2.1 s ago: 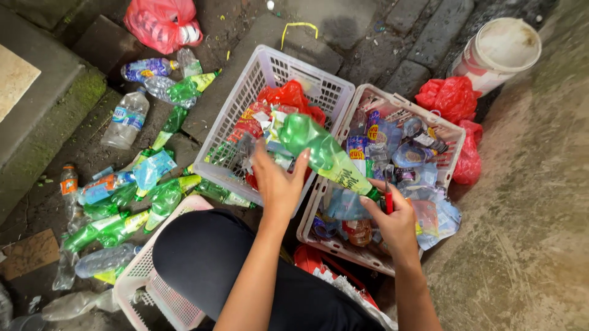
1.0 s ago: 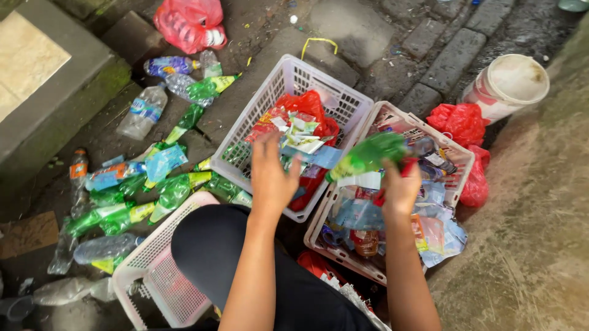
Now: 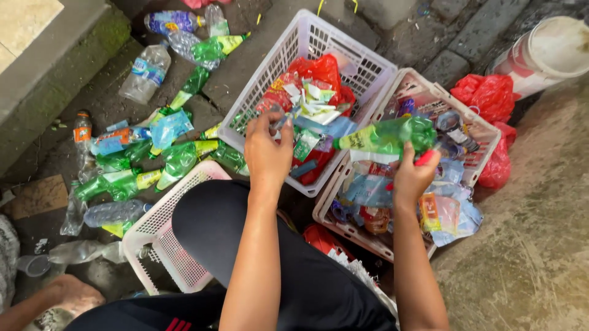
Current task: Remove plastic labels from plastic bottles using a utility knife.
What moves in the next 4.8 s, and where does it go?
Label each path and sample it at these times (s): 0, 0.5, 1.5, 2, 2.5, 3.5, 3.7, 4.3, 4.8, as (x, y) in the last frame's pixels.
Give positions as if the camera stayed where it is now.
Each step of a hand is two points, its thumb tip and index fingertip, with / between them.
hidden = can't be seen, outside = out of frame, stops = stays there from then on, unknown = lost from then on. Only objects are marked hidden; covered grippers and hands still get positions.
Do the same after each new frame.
green plastic bottle with yellow-green Nipis Madu label: (387, 137) (378, 141) (347, 146) (352, 153) (354, 154) (351, 155) (351, 155) (348, 163) (346, 165)
red utility knife: (416, 165) (403, 171) (393, 182) (376, 183) (369, 178) (375, 179) (375, 178) (373, 179) (371, 182)
left hand: (290, 123)/(280, 117) (298, 127)/(285, 124) (340, 133)/(335, 122) (350, 140)/(342, 127) (351, 143)/(343, 127) (344, 139)/(339, 126) (344, 138)/(339, 128) (343, 141)/(341, 136) (344, 142)/(342, 139)
right hand: (409, 140)/(421, 142) (402, 143)/(408, 150) (394, 183)/(410, 155) (375, 184)/(382, 152) (369, 182)/(369, 151) (370, 182)/(380, 143) (371, 179)/(386, 139) (367, 182)/(381, 142) (364, 184)/(381, 149)

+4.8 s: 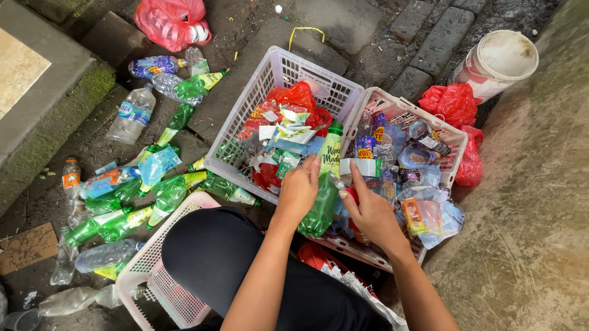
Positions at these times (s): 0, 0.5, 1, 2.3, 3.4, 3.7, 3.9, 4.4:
green plastic bottle with yellow-green Nipis Madu label: (324, 180) (324, 178) (327, 179) (334, 183) (331, 187) (329, 187) (330, 189) (329, 192)
red utility knife: (349, 194) (343, 190) (340, 195) (356, 194) (349, 200) (348, 206) (349, 204) (354, 201)
left hand: (319, 159)/(318, 156) (318, 156)/(316, 153) (323, 161)/(318, 154) (331, 162)/(328, 161) (330, 165)/(325, 165) (329, 166)/(322, 169) (329, 166)/(323, 169) (329, 166)/(327, 168)
right hand: (342, 196)/(354, 162) (341, 197)/(343, 164) (337, 197)/(336, 170) (354, 195)/(362, 165) (349, 203)/(341, 176) (348, 195)/(339, 176) (355, 192)/(344, 176) (353, 205)/(346, 172)

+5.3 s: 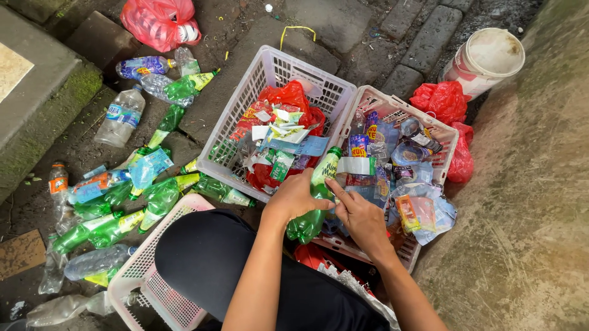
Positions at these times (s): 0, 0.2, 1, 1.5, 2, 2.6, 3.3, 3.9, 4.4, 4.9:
green plastic bottle with yellow-green Nipis Madu label: (316, 195) (318, 201) (318, 163) (320, 163) (321, 164) (323, 166) (323, 168) (322, 168) (333, 177) (328, 171)
red utility knife: (338, 202) (339, 199) (344, 187) (346, 185) (341, 181) (347, 183) (340, 180) (337, 175) (361, 142) (349, 160)
left hand: (331, 208)/(314, 177) (333, 215)/(317, 183) (317, 153)/(309, 145) (320, 156)/(310, 144) (319, 157)/(310, 147) (320, 159)/(307, 146) (320, 161)/(309, 149) (319, 162)/(309, 152) (329, 169)/(321, 161) (327, 164)/(315, 154)
right hand: (337, 205)/(328, 181) (355, 183)/(349, 161) (337, 186)/(353, 162) (337, 186)/(357, 152) (335, 181)/(352, 151) (339, 185)/(354, 153) (333, 178)/(350, 151) (331, 171)/(348, 149) (358, 147)/(375, 136) (336, 158)/(350, 145)

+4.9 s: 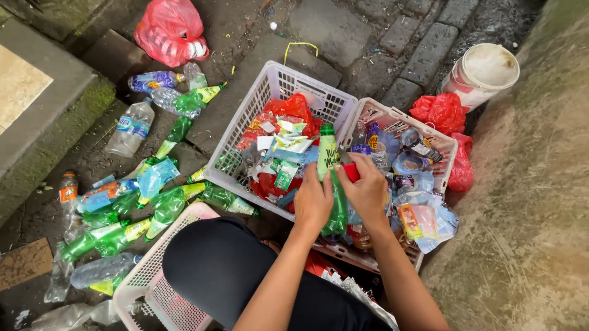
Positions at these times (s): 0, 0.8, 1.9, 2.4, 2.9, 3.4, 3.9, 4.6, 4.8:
green plastic bottle with yellow-green Nipis Madu label: (330, 180) (335, 181) (340, 185) (350, 197) (349, 199) (351, 202) (351, 202) (348, 205) (345, 200)
red utility knife: (350, 169) (376, 162) (394, 176) (399, 188) (376, 191) (386, 187) stops
left hand: (329, 174)/(317, 164) (332, 173)/(325, 163) (337, 176)/(333, 168) (355, 187)/(345, 180) (356, 192)/(342, 182) (358, 193)/(345, 181) (358, 193)/(345, 182) (357, 198)/(346, 183) (353, 189)/(341, 166)
right hand: (338, 167)/(351, 155) (360, 158)/(359, 159) (383, 185)/(387, 180) (382, 182)/(387, 176) (366, 187)/(374, 182) (375, 185)/(378, 184) (369, 185)/(376, 181) (368, 189)/(372, 186) (368, 188)/(374, 180)

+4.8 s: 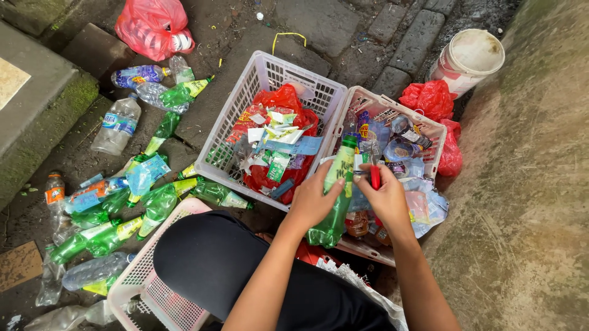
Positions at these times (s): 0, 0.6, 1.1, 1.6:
green plastic bottle with yellow-green Nipis Madu label: (335, 192) (321, 176) (324, 179) (326, 181)
red utility knife: (375, 176) (349, 182) stops
left hand: (342, 180)/(330, 158) (325, 161)/(317, 152) (328, 166)/(319, 155) (329, 169)/(319, 154)
right hand: (358, 179)/(364, 171) (346, 188)/(352, 165) (342, 185)/(348, 163) (343, 179)/(349, 161)

